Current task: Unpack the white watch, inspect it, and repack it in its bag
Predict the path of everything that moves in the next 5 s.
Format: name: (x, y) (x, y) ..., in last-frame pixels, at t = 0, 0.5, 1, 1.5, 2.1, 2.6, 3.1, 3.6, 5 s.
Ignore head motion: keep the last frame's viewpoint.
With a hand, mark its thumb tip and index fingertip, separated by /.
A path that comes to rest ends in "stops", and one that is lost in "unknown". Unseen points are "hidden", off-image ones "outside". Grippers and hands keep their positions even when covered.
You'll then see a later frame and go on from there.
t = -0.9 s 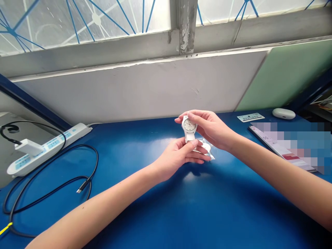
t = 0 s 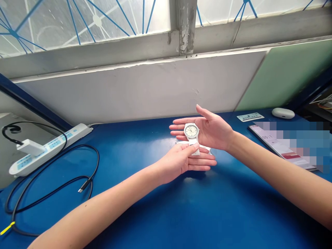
white wristwatch: (191, 131) (192, 128) (190, 128) (206, 144) (220, 142) (212, 147) (210, 148) hidden hidden
clear plastic bag with white label: (204, 149) (204, 149) (204, 149) (198, 151) stops
left hand: (203, 142)/(213, 153) (198, 139)/(208, 150) (188, 137)/(192, 134) (198, 159)/(198, 142) (192, 157)/(194, 141) (192, 158)/(195, 141) (192, 158)/(195, 142) (193, 158)/(196, 143) (194, 160)/(196, 143)
right hand: (194, 105)/(176, 122) (198, 103)/(179, 118) (197, 130)/(187, 124) (218, 150)/(208, 142) (227, 144)/(221, 139) (218, 149)/(208, 144) (218, 149)/(207, 147) (217, 151)/(208, 148) (211, 157)/(200, 146)

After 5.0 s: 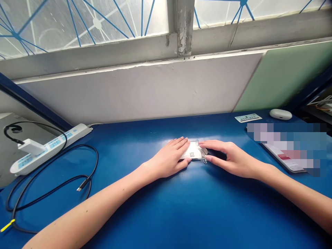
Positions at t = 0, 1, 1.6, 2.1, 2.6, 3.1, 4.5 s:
clear plastic bag with white label: (192, 150) (192, 150) (194, 150) (193, 150) (193, 150) (193, 150) (207, 136)
right hand: (207, 158)/(197, 147) (203, 158)/(196, 148) (198, 171)/(195, 147) (199, 175)/(195, 148) (199, 171)/(194, 142) (201, 172)/(193, 146) (222, 132)/(218, 132)

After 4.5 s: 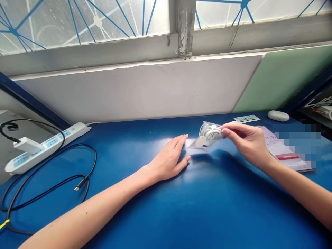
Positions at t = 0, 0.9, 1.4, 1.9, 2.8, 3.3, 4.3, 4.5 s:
white wristwatch: (211, 133) (194, 149) stops
clear plastic bag with white label: (206, 136) (195, 155) stops
left hand: (190, 158)/(190, 137) (196, 172)/(191, 141) (195, 165)/(186, 139) (191, 162)/(188, 139) (179, 144)/(180, 133) (179, 146)/(183, 134) unknown
right hand: (221, 132)/(218, 132) (204, 168)/(197, 140) (205, 167)/(199, 138) (206, 167)/(199, 138) (206, 167)/(198, 138) (206, 167)/(199, 137) (206, 163)/(201, 136) (205, 163)/(201, 136)

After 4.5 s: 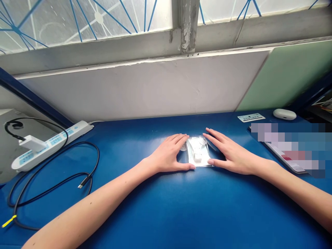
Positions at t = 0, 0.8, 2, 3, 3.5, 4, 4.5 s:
left hand: (195, 171)/(190, 137) (195, 170)/(191, 137) (194, 170)/(191, 138) (186, 148)/(188, 138) (193, 162)/(192, 139) stops

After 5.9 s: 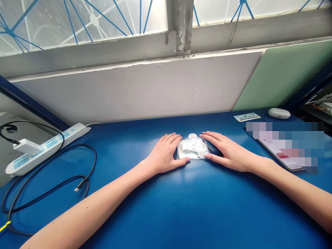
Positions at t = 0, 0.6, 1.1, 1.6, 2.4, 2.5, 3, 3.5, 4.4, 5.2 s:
left hand: (190, 161)/(185, 139) (190, 162)/(185, 139) (186, 153)/(185, 142) (187, 155)/(183, 128) (189, 162)/(187, 141) stops
right hand: (207, 156)/(200, 137) (207, 158)/(200, 136) (209, 151)/(198, 144) (209, 143)/(208, 148) (208, 151)/(202, 138) (208, 154)/(201, 138) (208, 158)/(202, 135) (208, 157)/(201, 135) (209, 158)/(201, 135) (206, 149)/(199, 140)

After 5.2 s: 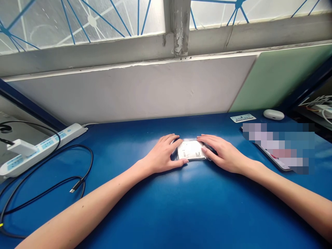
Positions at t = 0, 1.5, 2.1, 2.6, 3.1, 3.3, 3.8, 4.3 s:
right hand: (203, 150)/(196, 141) (207, 147)/(201, 146) (205, 150)/(198, 143) (205, 153)/(197, 146) (201, 154)/(197, 149) (201, 153)/(198, 150) stops

